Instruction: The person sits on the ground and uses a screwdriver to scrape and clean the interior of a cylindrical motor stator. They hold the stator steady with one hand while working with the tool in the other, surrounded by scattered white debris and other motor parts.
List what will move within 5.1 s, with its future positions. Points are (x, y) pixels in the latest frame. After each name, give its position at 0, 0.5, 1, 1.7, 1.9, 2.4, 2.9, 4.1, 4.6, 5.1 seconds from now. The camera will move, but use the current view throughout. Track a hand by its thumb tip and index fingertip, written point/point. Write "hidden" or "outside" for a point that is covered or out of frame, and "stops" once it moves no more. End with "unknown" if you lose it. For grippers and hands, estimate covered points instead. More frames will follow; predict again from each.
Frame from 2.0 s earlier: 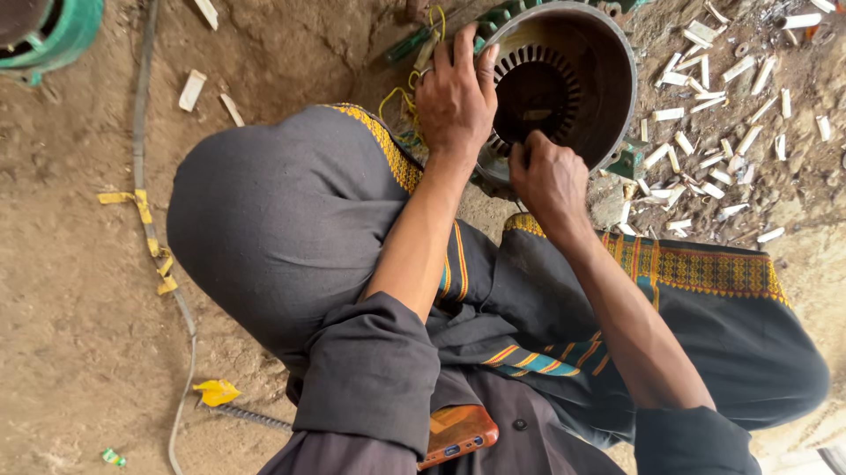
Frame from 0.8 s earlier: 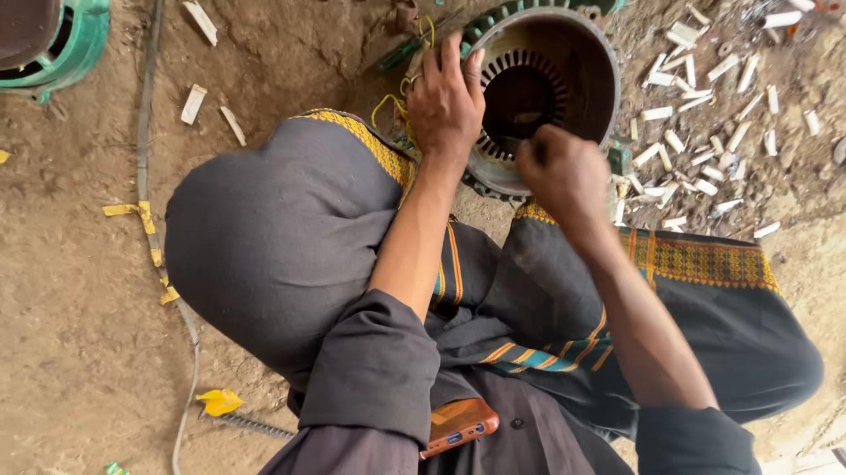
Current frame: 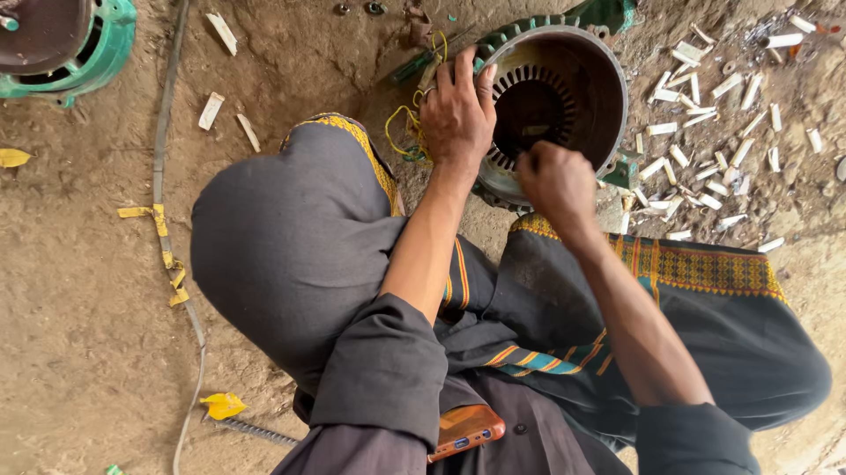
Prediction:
green cylindrical motor stator: (545, 111) (546, 111) (549, 110) (543, 114) (543, 108) (546, 107) (545, 112) (548, 130) stops
flat metal scraping blade with yellow tip: (510, 152) (512, 158) hidden hidden hidden (521, 154) (510, 159) (505, 172) (497, 167) hidden
right hand: (523, 152)/(532, 164) (528, 158)/(537, 161) (518, 135)/(533, 149) (522, 158)/(536, 174) (518, 161)/(530, 176) (527, 155)/(534, 167) (527, 150)/(539, 164) (516, 165)/(529, 175) (511, 166)/(520, 177) (513, 166)/(519, 177)

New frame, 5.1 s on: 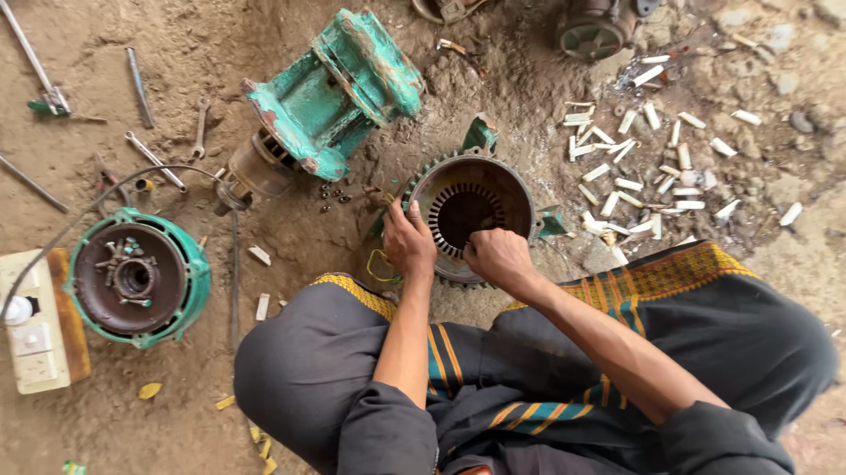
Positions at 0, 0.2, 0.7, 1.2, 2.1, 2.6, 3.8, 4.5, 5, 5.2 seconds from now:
flat metal scraping blade with yellow tip: hidden hidden hidden (472, 219) (528, 132) (545, 165) (556, 183) hidden hidden hidden
left hand: (414, 203)/(399, 198) (414, 203)/(399, 198) (414, 201)/(399, 196) (411, 196)/(396, 190) (406, 193)/(391, 188) (407, 200)/(394, 196) (415, 214)/(399, 217) (186, 285)/(223, 270) (234, 398)/(258, 381) (223, 376)/(246, 362)
right hand: (469, 250)/(482, 255) (465, 248)/(479, 251) (467, 247)/(482, 250) (475, 232)/(486, 231) (549, 167)/(544, 179) (555, 195)/(547, 206) (561, 217)/(550, 222) (754, 306)/(729, 292) (769, 327)/(746, 309) (770, 334)/(747, 314)

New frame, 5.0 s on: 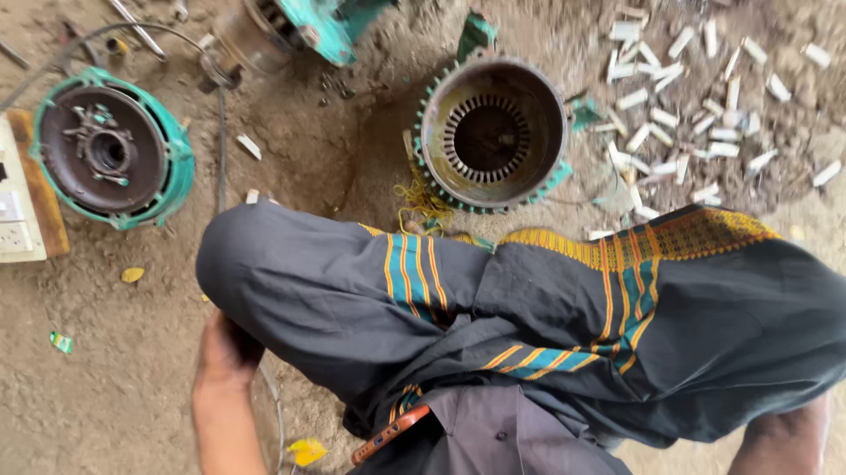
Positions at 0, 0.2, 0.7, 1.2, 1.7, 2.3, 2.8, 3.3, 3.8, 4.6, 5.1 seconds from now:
flat metal scraping blade with yellow tip: hidden hidden hidden hidden hidden hidden hidden hidden outside (734, 157) (527, 174)
green-handled screwdriver: (481, 243) (481, 243) (477, 201) (473, 160) (469, 119) (361, 129) hidden hidden hidden hidden hidden
left hand: (229, 292)/(255, 278) (214, 268)/(240, 258) (487, 260)/(485, 257) (503, 245)/(502, 241) (447, 148)/(435, 133) (459, 147)/(437, 138) (511, 273)/(488, 275) (467, 237)/(460, 230) (544, 302)/(558, 295) (514, 288)/(501, 282) (455, 210)/(450, 173)
right hand: (815, 286)/(793, 263) (814, 293)/(793, 269) (812, 341)/(797, 315) (803, 400)/(786, 379) (794, 374)/(780, 352) (808, 373)/(789, 354) (843, 374)/(818, 360) (843, 328)/(809, 321) outside/(822, 325) (781, 236)/(758, 250) (550, 173)/(561, 179)

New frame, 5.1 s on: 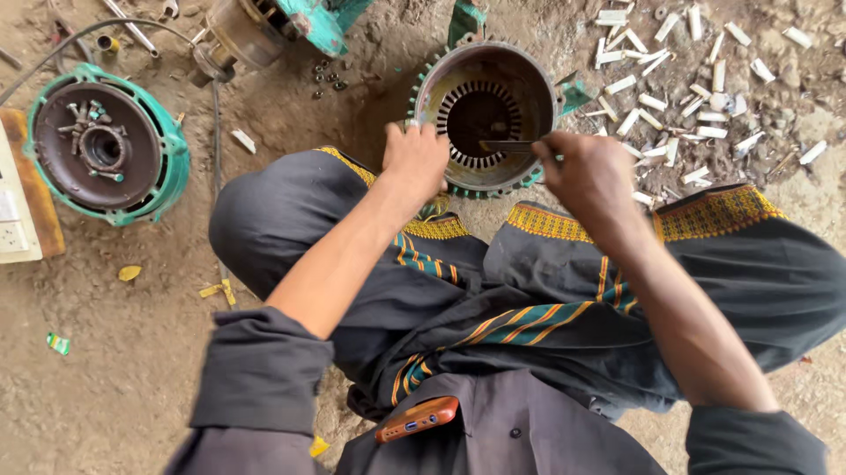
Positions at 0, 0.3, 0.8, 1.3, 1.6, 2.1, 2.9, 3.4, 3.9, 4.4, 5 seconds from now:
green cylindrical motor stator: (484, 116) (486, 108) (489, 118) (515, 114) (509, 106) (505, 101) (508, 100) (508, 98) (511, 87) (508, 89) (495, 99)
flat metal scraping blade with yellow tip: (513, 146) (554, 74) (524, 86) (561, 63) (558, 124) (541, 122) (534, 128) (530, 121) hidden hidden (525, 120)
left hand: (443, 187)/(437, 150) (444, 88)/(408, 52) (428, 103)/(409, 86) (488, 149)/(422, 103) (489, 187)/(454, 88) (495, 191)/(471, 95) (501, 191)/(471, 97) (500, 188)/(479, 96) (503, 185)/(484, 98) (500, 186)/(482, 96) (489, 189)/(471, 97)
right hand: (535, 144)/(546, 151) (601, 100)/(594, 95) (580, 91)/(604, 61) (605, 54)/(600, 61) (580, 119)/(586, 125) (563, 118)/(567, 114) (548, 130)/(546, 119) (543, 117)/(539, 112) (559, 125)/(561, 128) (559, 118)/(563, 117) (540, 116)/(541, 114)

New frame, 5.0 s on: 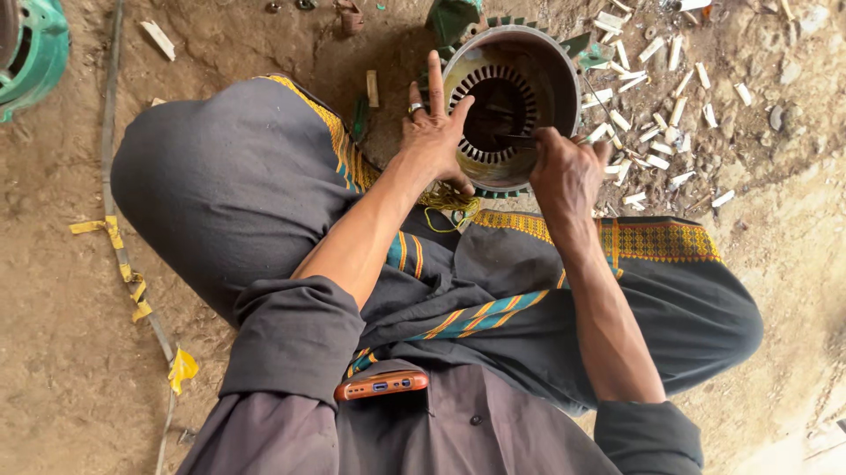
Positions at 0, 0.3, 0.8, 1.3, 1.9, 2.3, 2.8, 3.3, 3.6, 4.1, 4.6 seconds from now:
right hand: (536, 138)/(536, 137) (527, 140)/(526, 138) (532, 144)/(531, 142) (530, 142)/(529, 142) (533, 139)/(533, 144) (529, 149)/(527, 146) (528, 141)/(526, 139) (529, 144)/(526, 144) (529, 144)/(528, 144) (540, 145)/(537, 156) (535, 148)/(533, 148)

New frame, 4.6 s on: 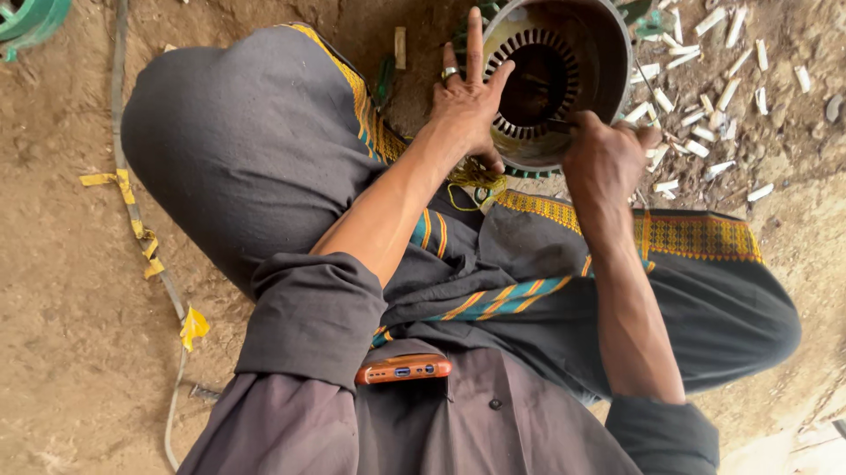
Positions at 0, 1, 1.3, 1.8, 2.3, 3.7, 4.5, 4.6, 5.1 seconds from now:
flat metal scraping blade with yellow tip: (560, 123) (564, 121) (567, 101) (556, 118) (549, 128) (548, 124) (550, 115) (547, 115) (541, 123)
right hand: (570, 125)/(567, 125) (573, 118)/(569, 113) (592, 110)/(587, 110) (579, 125)/(580, 120) (563, 128)/(567, 127) (566, 127)/(560, 120) (561, 122)/(557, 116) (563, 126)/(558, 118) (566, 129)/(560, 131)

